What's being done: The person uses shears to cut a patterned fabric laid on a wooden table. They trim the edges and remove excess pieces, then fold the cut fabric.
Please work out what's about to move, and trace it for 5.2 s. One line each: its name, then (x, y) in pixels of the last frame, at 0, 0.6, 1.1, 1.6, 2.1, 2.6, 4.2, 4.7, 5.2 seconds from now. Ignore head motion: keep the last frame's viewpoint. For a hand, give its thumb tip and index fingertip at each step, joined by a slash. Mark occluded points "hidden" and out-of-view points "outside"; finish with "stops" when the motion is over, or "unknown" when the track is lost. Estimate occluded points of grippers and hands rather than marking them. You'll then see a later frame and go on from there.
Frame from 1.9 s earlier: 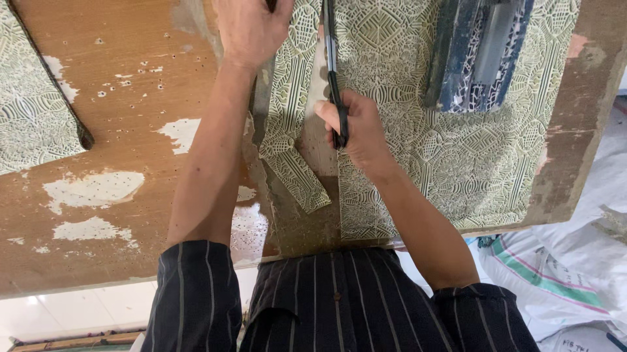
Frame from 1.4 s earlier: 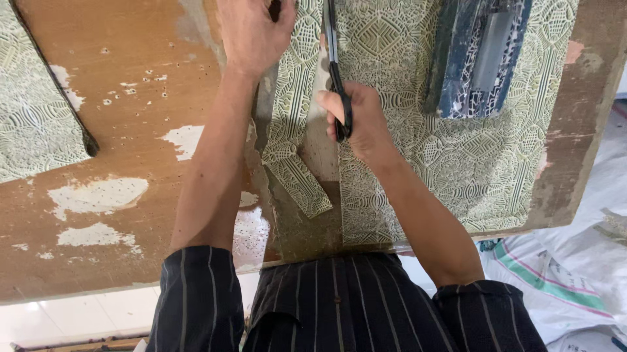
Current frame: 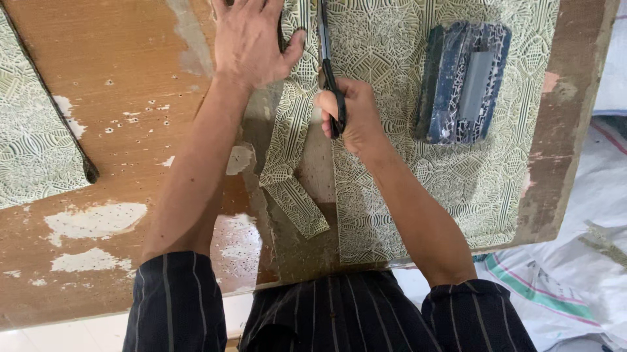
black-handled shears: (327, 66) (314, 29) outside outside outside outside hidden outside (304, 275)
long patterned fabric strip: hidden (288, 74) (288, 74) (288, 74) (288, 74) (288, 74) (288, 74) (272, 61) outside
right hand: (317, 94)/(322, 102) (301, 57)/(307, 67) (285, 18)/(292, 39) outside/(276, 5) outside outside unknown

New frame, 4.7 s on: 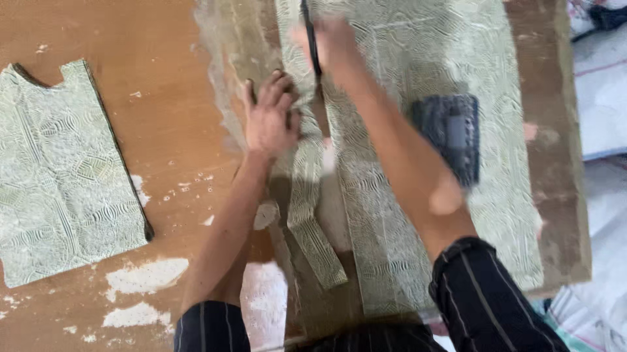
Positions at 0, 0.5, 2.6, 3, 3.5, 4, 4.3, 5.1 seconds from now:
black-handled shears: (311, 37) (343, 305) outside outside (623, 193) outside outside outside
long patterned fabric strip: (307, 137) (109, 204) (294, 215) hidden hidden hidden hidden hidden
left hand: (293, 111)/(292, 89) (35, 248)/outside (461, 189)/(448, 155) (467, 204)/(442, 170) (542, 263)/(529, 253) (552, 265)/(557, 265) (598, 296)/(570, 288) (592, 293)/(578, 290)
right hand: (295, 28)/(297, 42) (341, 345)/(357, 342) (598, 348)/(595, 350) (621, 321)/(619, 314) outside outside outside outside

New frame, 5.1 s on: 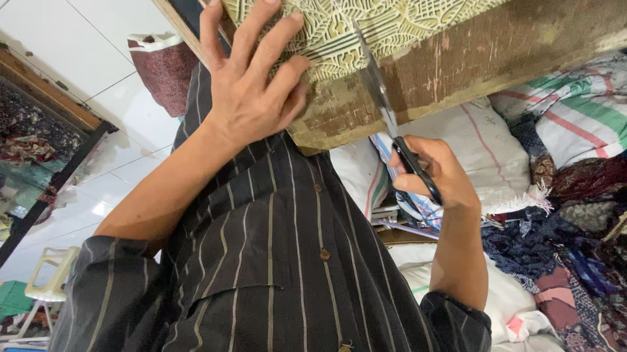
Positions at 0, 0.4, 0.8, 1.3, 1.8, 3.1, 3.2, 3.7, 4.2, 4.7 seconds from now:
black-handled shears: (391, 122) (386, 118) (391, 109) (398, 95) (397, 67) (347, 4) outside outside outside outside
left hand: (293, 77)/(294, 50) (272, 58)/outside (275, 57)/outside (280, 59)/outside (280, 58)/outside (286, 45)/outside (285, 46)/outside (296, 43)/outside (315, 60)/outside (287, 25)/outside
right hand: (399, 186)/(400, 166) (389, 181)/(393, 162) (390, 170)/(397, 154) (402, 159)/(412, 151) (408, 136)/(422, 129) (362, 85)/(378, 78) (354, 83)/(370, 79) (334, 68)/(349, 69) (326, 51)/(337, 58) (329, 80)/(341, 80)

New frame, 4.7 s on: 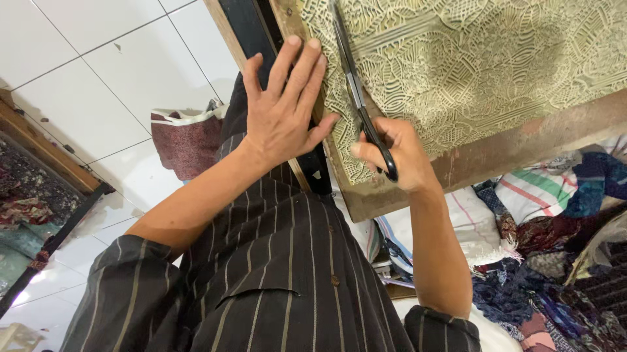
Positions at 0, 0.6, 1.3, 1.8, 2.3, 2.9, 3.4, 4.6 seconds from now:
black-handled shears: (356, 93) (354, 92) (365, 83) (377, 120) (295, 180) (232, 100) (234, 78) (240, 72)
tapered patterned fabric strip: (331, 68) (331, 68) (331, 68) (356, 119) outside outside stops
left hand: (329, 115)/(316, 62) (342, 131)/(327, 85) (354, 146)/(344, 102) (336, 130)/(335, 125) outside (301, 13)/(319, 22) outside/(320, 19) outside/(311, 16)
right hand: (357, 150)/(364, 150) (354, 145)/(362, 150) (363, 137)/(372, 141) (364, 178)/(370, 179) (260, 206)/(270, 198) (180, 125)/(181, 125) (176, 87)/(179, 93) (188, 79)/(185, 86)

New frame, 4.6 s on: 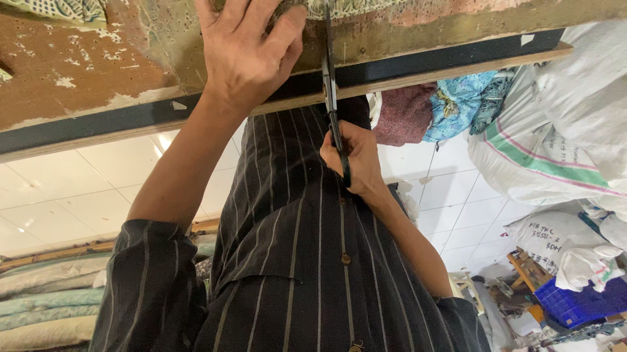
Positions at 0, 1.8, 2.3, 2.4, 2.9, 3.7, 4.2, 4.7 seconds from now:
black-handled shears: (330, 98) (514, 35) (512, 36) (511, 40) (527, 18) outside outside outside
left hand: (274, 26)/(291, 17) outside unknown
right hand: (323, 148)/(328, 151) (497, 101)/(497, 102) (494, 99)/(500, 103) (494, 102)/(501, 108) (504, 87)/(510, 94) (517, 62)/(520, 70) (530, 27)/(527, 39) outside

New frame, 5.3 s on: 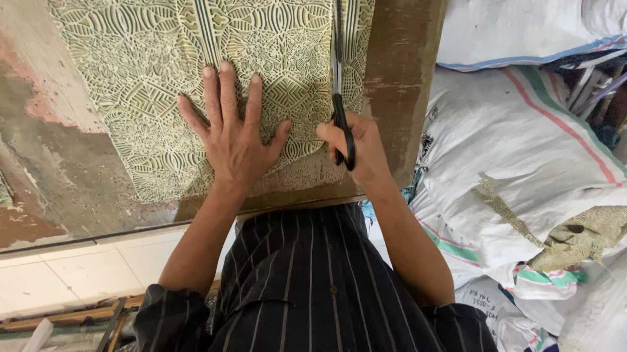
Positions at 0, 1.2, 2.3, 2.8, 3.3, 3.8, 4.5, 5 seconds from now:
black-handled shears: (337, 83) (330, 37) outside outside outside outside outside outside
left hand: (285, 122)/(256, 76) (283, 125)/(254, 85) (285, 132)/(256, 89) (279, 131)/(249, 88) (278, 131)/(247, 90) (280, 131)/(249, 89) (283, 128)/(252, 86) (283, 123)/(254, 80)
right hand: (324, 133)/(330, 142) (316, 90)/(324, 102) (312, 43)/(317, 60) (304, 11)/(306, 32) outside/(308, 3) outside outside outside

